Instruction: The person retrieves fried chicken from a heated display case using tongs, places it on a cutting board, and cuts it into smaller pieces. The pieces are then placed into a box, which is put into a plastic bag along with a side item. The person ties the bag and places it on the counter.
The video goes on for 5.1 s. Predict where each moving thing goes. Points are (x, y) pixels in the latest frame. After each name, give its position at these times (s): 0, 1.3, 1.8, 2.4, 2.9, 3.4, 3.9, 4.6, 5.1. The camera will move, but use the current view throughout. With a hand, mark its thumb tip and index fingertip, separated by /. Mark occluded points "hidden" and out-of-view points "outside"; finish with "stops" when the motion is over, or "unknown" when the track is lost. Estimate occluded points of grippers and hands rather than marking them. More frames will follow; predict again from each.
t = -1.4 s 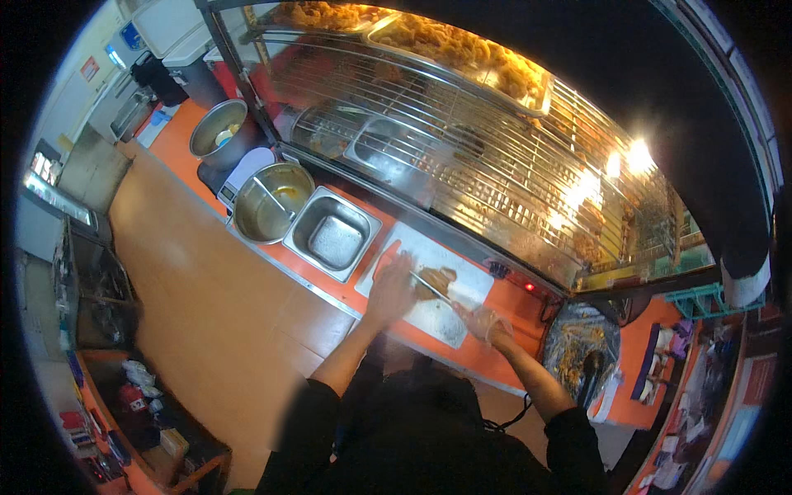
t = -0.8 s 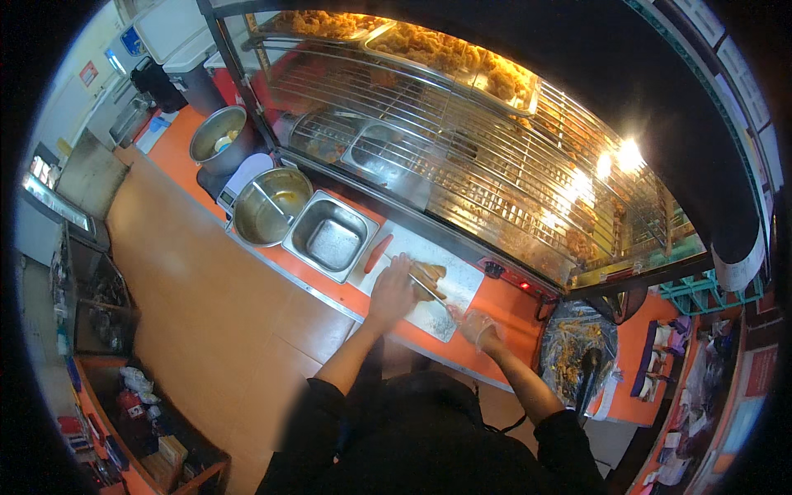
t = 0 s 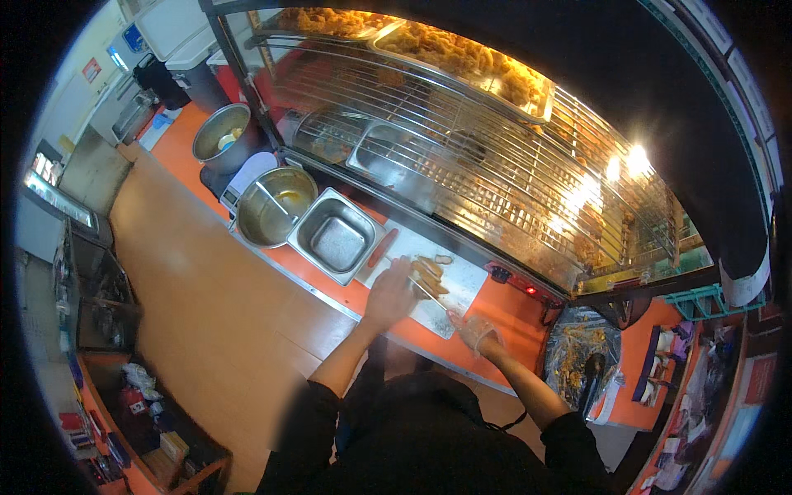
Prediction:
red-handled kitchen knife: (443, 307) (500, 309) stops
sliced fried chicken: (427, 276) (441, 299) (499, 325) (663, 370) (658, 346) (665, 345) (673, 344) stops
left hand: (413, 294)/(407, 264) (386, 293)/(378, 271) (413, 224)/(413, 202) (491, 269)/(482, 250) (487, 315)/(478, 296) (632, 389)/(630, 371) (605, 369)/(609, 353) (554, 367)/(541, 375) (630, 408)/(630, 407)
right hand: (447, 311)/(465, 340) (414, 309)/(422, 281) (490, 305)/(482, 306) (669, 358)/(663, 355) (663, 332)/(665, 334) (696, 319)/(700, 315) (623, 367)/(632, 349) (645, 399)/(646, 402) (657, 385)/(659, 385)

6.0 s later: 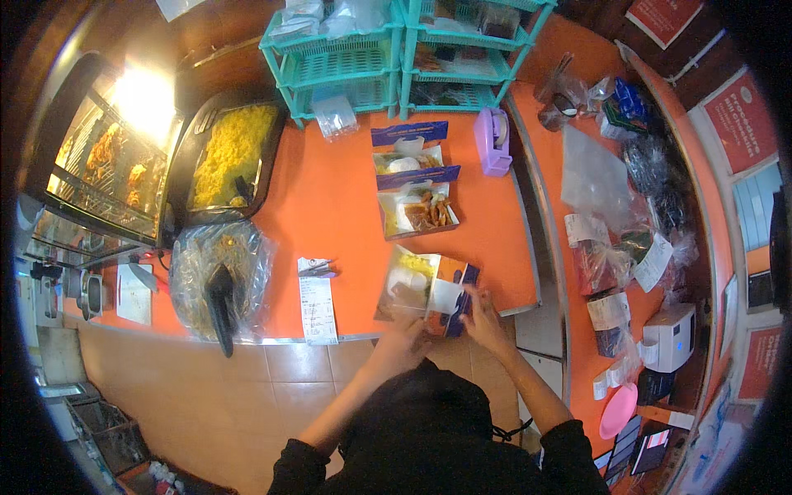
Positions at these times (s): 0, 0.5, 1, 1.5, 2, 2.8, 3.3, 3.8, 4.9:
blue Mang Katsu meal box: (424, 290) (409, 293) (400, 286) (426, 290) (447, 264) (451, 266) (454, 297) (481, 276) (499, 214)
blue Mang Katsu meal box: (418, 209) (418, 209) (418, 209) (418, 209) (418, 209) (418, 209) (418, 209) (418, 209) (426, 293)
left hand: (427, 344)/(427, 328) (420, 361)/(416, 343) (355, 274)/(355, 277) (385, 265)/(395, 274) (415, 258)/(413, 261) (423, 266)/(417, 256) (423, 286)/(426, 268) (453, 237)/(447, 242) (444, 353)/(433, 310)
right hand: (463, 315)/(465, 294) (443, 350)/(448, 340) (425, 260)/(439, 250) (448, 253)/(442, 261) (500, 165)/(506, 164) (476, 208)/(480, 214) (447, 279)/(435, 288) (494, 277)/(483, 245) (474, 299)/(454, 288)

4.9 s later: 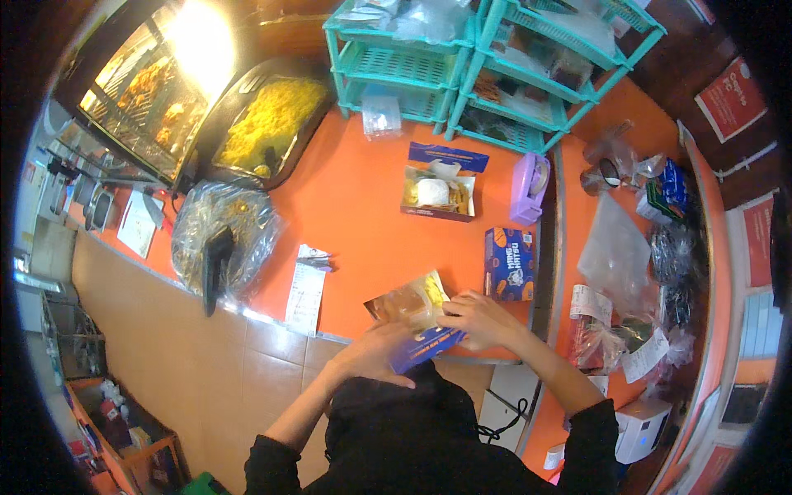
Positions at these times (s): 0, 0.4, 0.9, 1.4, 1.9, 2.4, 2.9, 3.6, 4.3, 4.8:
sliced fried chicken: (459, 197) (459, 197) (459, 197) (459, 197) (459, 197) (459, 197) (459, 197) hidden hidden (381, 279)
blue Mang Katsu meal box: (415, 319) (415, 328) (410, 304) (432, 306) (429, 281) (440, 291) (441, 319) (501, 282) (510, 265) (518, 268)
blue Mang Katsu meal box: (439, 189) (439, 189) (439, 189) (439, 189) (439, 189) (439, 189) (439, 189) (442, 188) (443, 225) (406, 288)
left hand: (412, 383)/(415, 338) (378, 372)/(374, 350) (375, 281)/(367, 285) (395, 277)/(405, 289) (396, 267)/(393, 268) (407, 273)/(405, 259) (414, 305)/(418, 281) (482, 189)/(466, 187) (470, 263)/(453, 230) (363, 333)/(362, 302)
right hand: (459, 340)/(442, 324) (455, 351)/(457, 321) (434, 276)/(445, 281) (470, 268)/(468, 267) (528, 199)/(521, 201) (530, 228)/(531, 231) (452, 314)/(449, 304) (521, 289)/(519, 276) (517, 277)/(538, 255) (436, 329)/(441, 299)

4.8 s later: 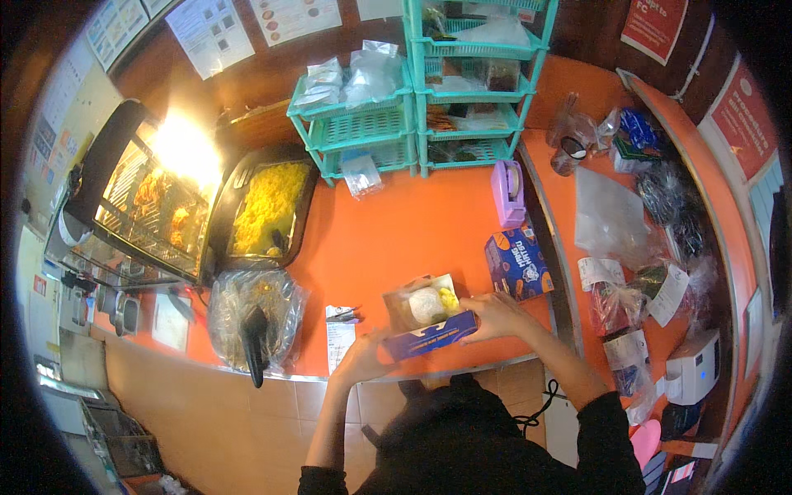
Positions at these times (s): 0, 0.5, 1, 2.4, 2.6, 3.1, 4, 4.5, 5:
blue Mang Katsu meal box: (427, 314) (419, 303) (421, 332) (454, 320) (459, 299) (467, 279) (501, 321) (485, 324) (446, 310)
left hand: (401, 365)/(393, 338) (380, 287)/(381, 288) (378, 306)/(383, 302) (419, 301)/(422, 303) (423, 298)/(418, 294) (426, 294)/(416, 286) (448, 321)/(439, 294) (397, 304)/(415, 302) (370, 312)/(382, 308)
right hand: (465, 342)/(462, 314) (443, 288)/(446, 278) (451, 330)/(436, 311) (478, 286)/(479, 281) (523, 219)/(527, 220) (514, 221)/(511, 225) (479, 318)/(483, 307) (552, 273)/(554, 262) (625, 210)/(625, 207)

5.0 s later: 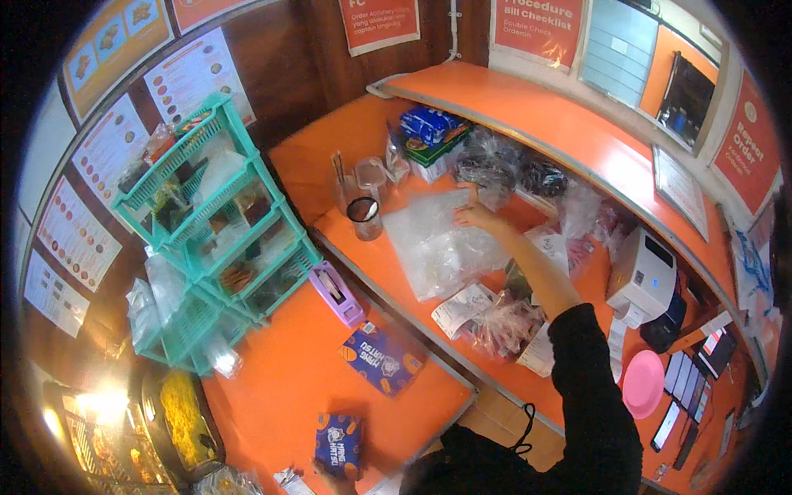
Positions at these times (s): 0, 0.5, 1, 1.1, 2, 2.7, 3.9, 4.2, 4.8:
blue Mang Katsu meal box: (338, 444) (347, 423) stops
clear plastic carrier bag: (443, 244) (440, 239) (456, 231) (474, 221) outside outside outside outside outside
left hand: (308, 460)/(317, 448) (306, 450)/(316, 440) (323, 412)/(335, 403) (329, 408)/(341, 399) (330, 491)/(332, 458) outside/(439, 482) outside outside outside
right hand: (456, 217)/(454, 213) (457, 257)/(458, 251) (470, 154)/(471, 160) (492, 127)/(490, 135) (403, 472)/(388, 474) outside outside outside/(413, 493) outside

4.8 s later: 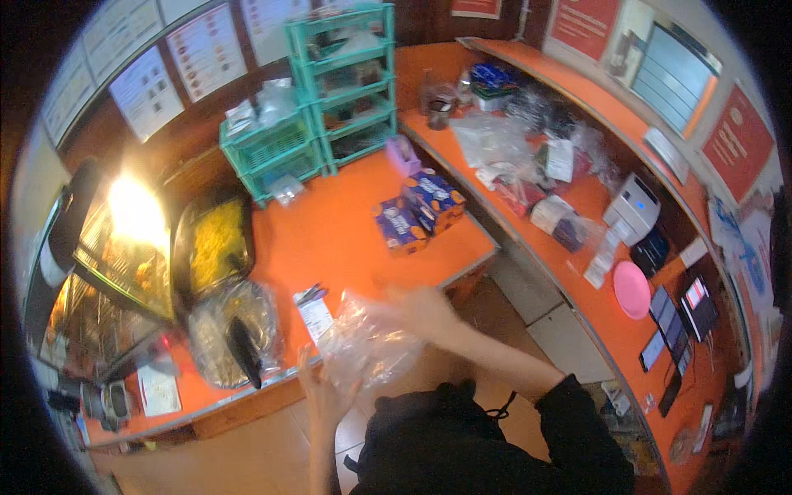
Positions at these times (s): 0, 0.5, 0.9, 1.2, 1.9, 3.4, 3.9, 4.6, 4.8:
blue Mang Katsu meal box: (400, 225) (400, 225) (400, 225) (400, 225) (400, 225) (401, 226) (351, 218) (396, 273) (396, 275)
clear plastic carrier bag: (369, 344) (386, 298) (394, 311) (419, 286) (410, 302) (421, 290) (404, 282) stops
left hand: (345, 376)/(313, 351) (314, 317)/(312, 310) (339, 334)/(326, 319) (372, 331)/(369, 304) (395, 330)/(367, 307) (383, 313)/(376, 304) (356, 295)/(333, 291) (380, 291)/(360, 275) (370, 292)/(358, 285)
right hand: (386, 313)/(396, 298) (435, 253)/(434, 206) (466, 308)/(457, 309) (457, 263)/(452, 251) (441, 285)/(437, 273) (395, 235)/(398, 208) (346, 228)/(323, 194) (375, 267)/(356, 257) (299, 138)/(300, 132)

